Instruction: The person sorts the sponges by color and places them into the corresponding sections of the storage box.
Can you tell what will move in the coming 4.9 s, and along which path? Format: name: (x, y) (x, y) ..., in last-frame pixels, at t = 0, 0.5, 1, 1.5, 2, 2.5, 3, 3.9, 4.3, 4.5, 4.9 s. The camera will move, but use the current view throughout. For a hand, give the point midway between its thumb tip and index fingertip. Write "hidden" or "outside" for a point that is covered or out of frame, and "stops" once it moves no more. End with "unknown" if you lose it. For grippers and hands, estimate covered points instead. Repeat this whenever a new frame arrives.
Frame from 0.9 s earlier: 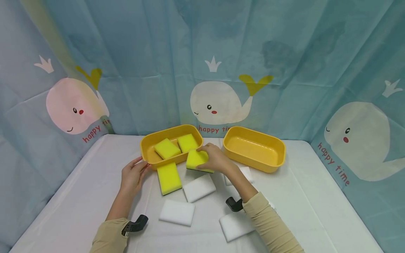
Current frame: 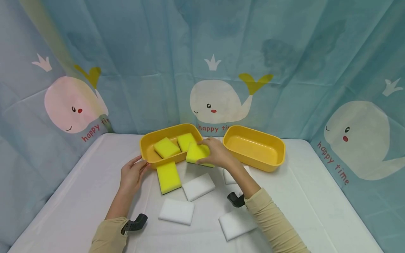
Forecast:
yellow sponge with dark scouring side: (199, 155) (198, 152) (196, 150) (194, 146) (192, 143) (190, 140) (187, 138) (184, 135) stops
right hand: (192, 154) (192, 150) (191, 148) (189, 144) (187, 139) (186, 137) (183, 135) (180, 135) stops

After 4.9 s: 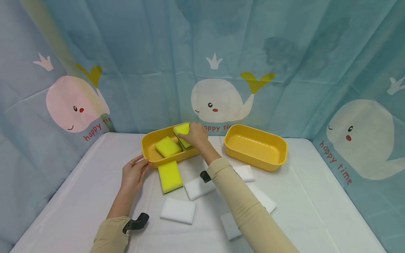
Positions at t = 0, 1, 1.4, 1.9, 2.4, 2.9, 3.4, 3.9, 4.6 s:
right hand: (179, 133) (179, 132) (179, 132) (177, 136) (173, 141) (169, 145) (167, 151) (164, 160) (161, 171)

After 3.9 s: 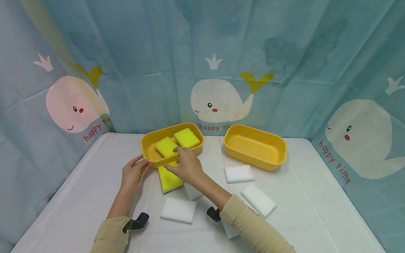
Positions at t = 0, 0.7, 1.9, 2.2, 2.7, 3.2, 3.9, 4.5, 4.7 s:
yellow sponge with dark scouring side: (170, 178) (170, 178) (169, 177) (168, 177) (167, 177) (168, 175) (170, 171) (169, 166) (169, 164)
right hand: (164, 160) (161, 171) (162, 179) (163, 179) (163, 179) (164, 177) (167, 173) (166, 167) (166, 165)

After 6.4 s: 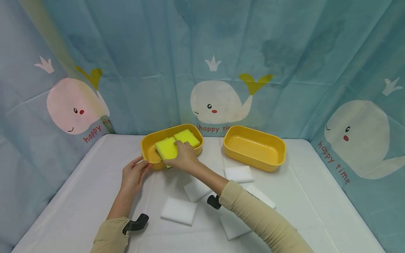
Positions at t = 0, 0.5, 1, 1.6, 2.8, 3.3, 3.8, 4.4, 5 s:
yellow sponge with dark scouring side: (168, 150) (166, 148) (165, 145) (163, 143) (164, 144) (165, 145) stops
right hand: (165, 152) (163, 149) (162, 147) (160, 145) (160, 147) (162, 146) (165, 145) (164, 143) (163, 141)

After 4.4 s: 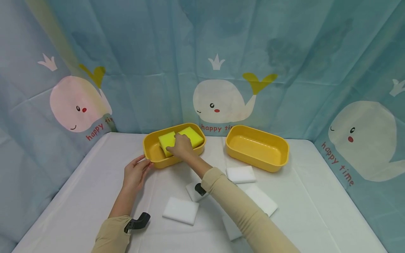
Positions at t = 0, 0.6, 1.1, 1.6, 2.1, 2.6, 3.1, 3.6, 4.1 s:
right hand: (166, 142) (165, 140) (166, 140) (168, 140) (170, 142) (174, 144) (181, 146) (189, 147) (196, 149)

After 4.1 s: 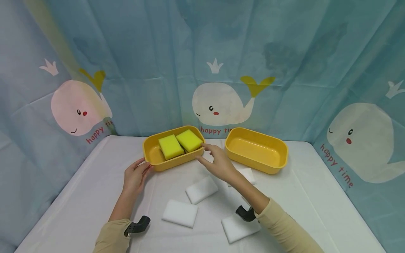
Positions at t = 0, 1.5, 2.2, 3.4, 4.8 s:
left hand: (140, 161) (140, 161) (140, 161) (140, 160) (156, 163)
right hand: (195, 152) (217, 157) (230, 156) (261, 147) (279, 150)

